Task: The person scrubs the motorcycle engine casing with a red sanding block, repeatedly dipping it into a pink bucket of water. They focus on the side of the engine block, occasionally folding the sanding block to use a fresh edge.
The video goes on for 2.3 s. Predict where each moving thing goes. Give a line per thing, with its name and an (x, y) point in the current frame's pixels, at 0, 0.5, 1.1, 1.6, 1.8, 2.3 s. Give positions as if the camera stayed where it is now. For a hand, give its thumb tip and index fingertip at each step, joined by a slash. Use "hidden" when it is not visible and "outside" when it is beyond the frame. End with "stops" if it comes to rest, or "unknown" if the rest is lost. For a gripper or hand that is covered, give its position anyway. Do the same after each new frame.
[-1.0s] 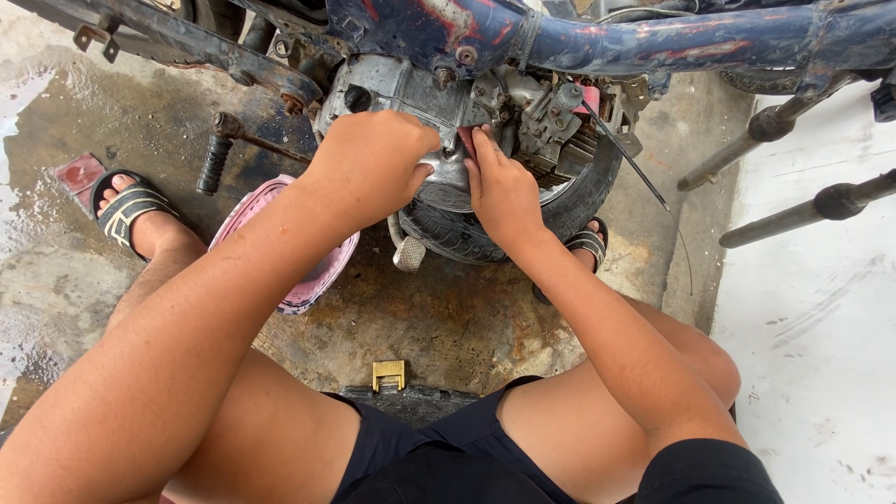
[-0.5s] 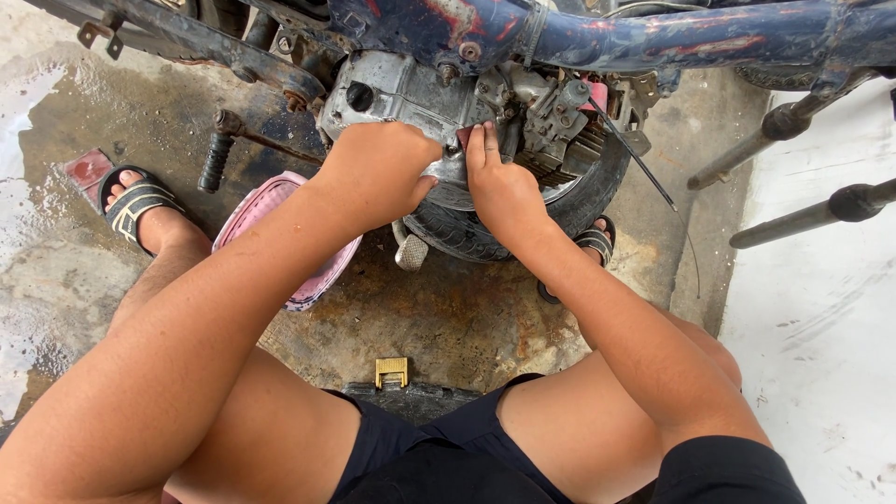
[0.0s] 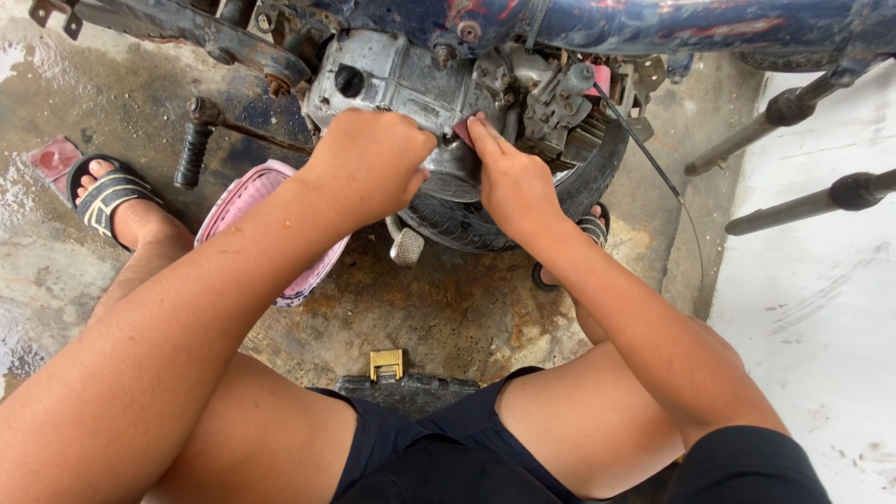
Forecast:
left hand: (421, 173)/(414, 157) (421, 174)/(414, 153) (410, 178)/(402, 164) (408, 179)/(400, 163) (405, 177)/(394, 165) (414, 170)/(407, 153)

